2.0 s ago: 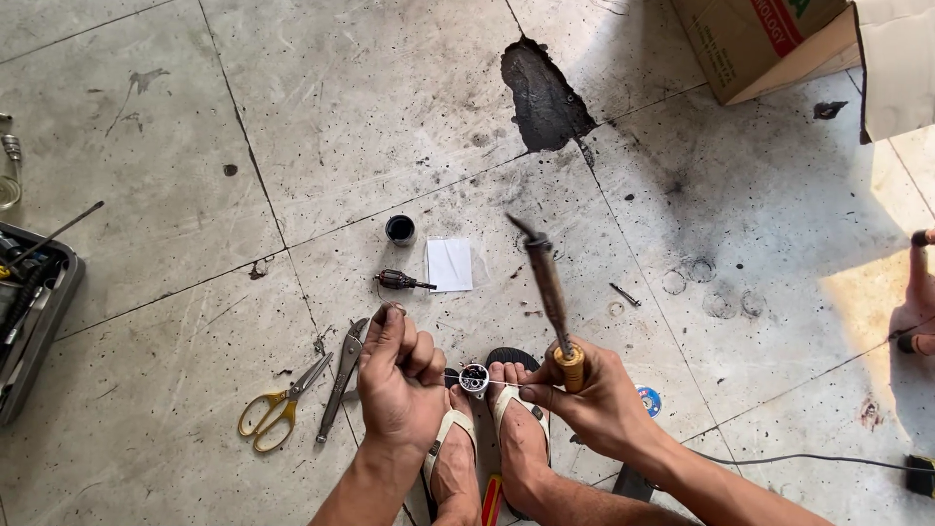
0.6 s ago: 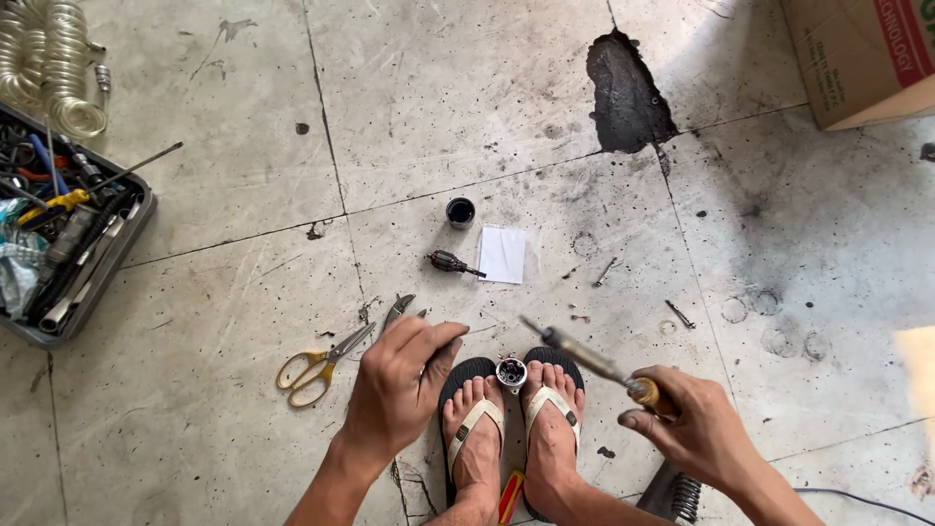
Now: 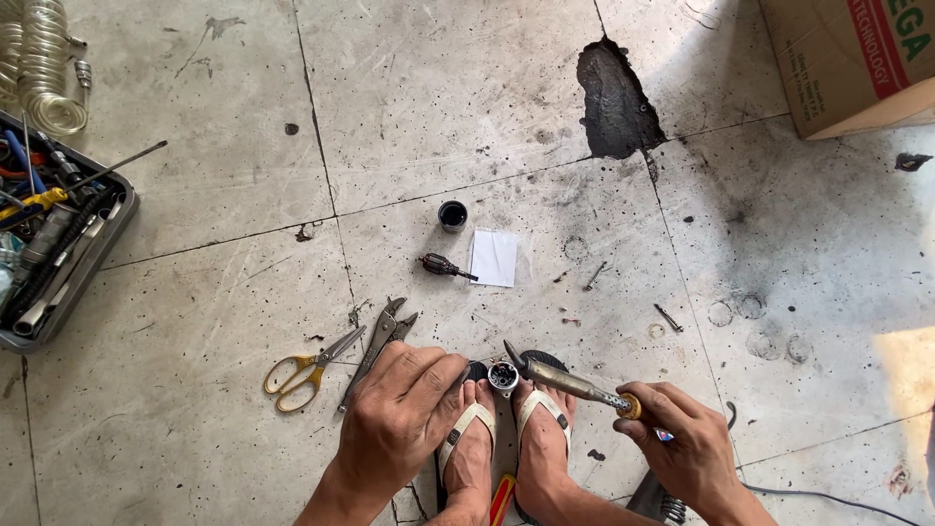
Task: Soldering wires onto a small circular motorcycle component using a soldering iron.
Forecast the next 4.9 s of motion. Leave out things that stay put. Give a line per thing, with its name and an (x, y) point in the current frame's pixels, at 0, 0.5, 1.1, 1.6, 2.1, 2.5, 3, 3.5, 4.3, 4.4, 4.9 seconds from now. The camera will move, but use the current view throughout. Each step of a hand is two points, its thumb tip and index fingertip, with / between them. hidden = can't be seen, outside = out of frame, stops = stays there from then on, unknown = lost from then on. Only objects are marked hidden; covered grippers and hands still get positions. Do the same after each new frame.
soldering iron with yellow handle: (602, 397) (600, 404) (600, 408) (610, 413) (615, 438) (597, 388) (588, 379) (580, 378) stops
left hand: (468, 384)/(462, 363) (467, 388)/(463, 369) (466, 389)/(465, 370) (473, 383)/(474, 366) (491, 427)/(497, 415) stops
right hand: (615, 424)/(620, 388) (617, 432)/(622, 395) (617, 437)/(622, 400) (626, 440)/(627, 407) (649, 449)/(645, 432) (619, 395)/(610, 378) (607, 386)/(601, 367) (600, 382)/(596, 369) stops

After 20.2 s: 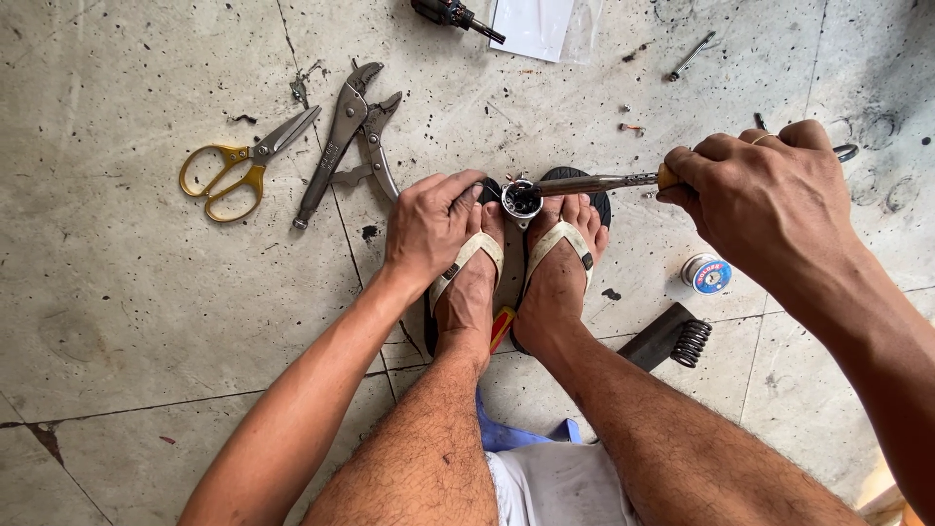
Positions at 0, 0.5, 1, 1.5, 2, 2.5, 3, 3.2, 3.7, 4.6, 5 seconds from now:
soldering iron with yellow handle: (641, 180) (642, 180) (647, 180) (646, 180) (642, 180) (648, 179) (690, 140) (634, 184) (668, 189) (678, 211) (663, 205)
thin piece of solder wire: (486, 188) (464, 199) (490, 198) (501, 186) (507, 184) (504, 187) (566, 232) (597, 254) (562, 235) (504, 207) (511, 199)
left hand: (476, 190)/(479, 174) (448, 196)/(448, 185) (474, 201)/(474, 196) (476, 185)/(477, 206) (490, 194)/(485, 209) (482, 181)/(477, 211) (551, 229)/(548, 223) (588, 253)/(587, 245) (542, 236)/(544, 230) (482, 207)/(478, 205) (500, 206)/(488, 206)
right hand: (666, 187)/(681, 172) (668, 191)/(684, 173) (671, 190)/(688, 179) (672, 189)/(687, 176) (668, 187)/(684, 174) (674, 191)/(691, 175) (635, 243)/(671, 216) (605, 257)/(632, 240) (639, 244)/(658, 235) (710, 229)/(734, 206) (700, 214)/(703, 189)

